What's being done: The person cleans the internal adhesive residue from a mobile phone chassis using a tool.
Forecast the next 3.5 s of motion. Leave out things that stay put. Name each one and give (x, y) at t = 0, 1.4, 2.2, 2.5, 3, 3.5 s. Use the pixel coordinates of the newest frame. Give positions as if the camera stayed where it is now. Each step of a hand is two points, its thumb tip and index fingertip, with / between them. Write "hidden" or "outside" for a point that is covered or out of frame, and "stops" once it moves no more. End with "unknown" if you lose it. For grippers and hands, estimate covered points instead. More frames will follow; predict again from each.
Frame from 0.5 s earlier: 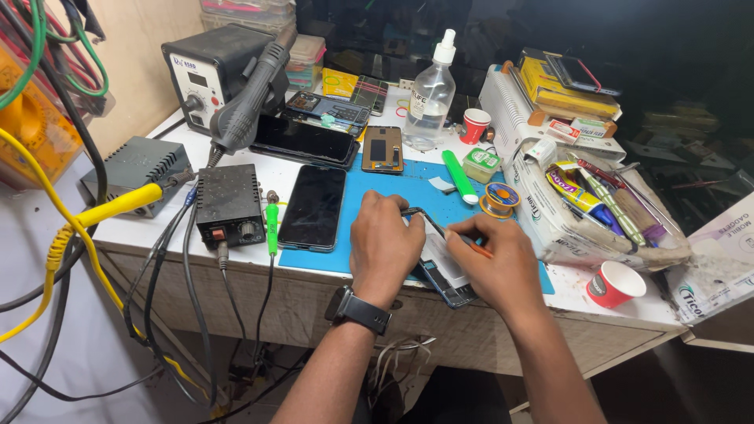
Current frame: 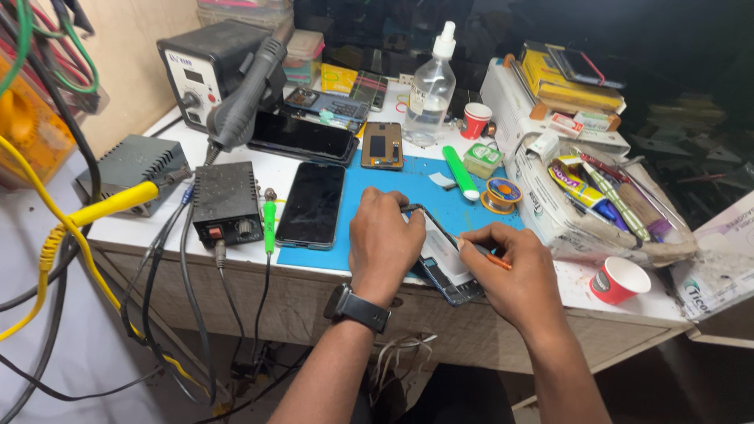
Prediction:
thin orange-and-black handled scraping tool: (487, 254) (518, 221) (560, 204) (533, 203) (480, 248) (474, 245)
right hand: (462, 247)/(465, 241) (494, 214)/(492, 203) (539, 197)/(529, 199) (505, 205)/(504, 196) (461, 241)/(464, 238) (454, 238)/(460, 233)

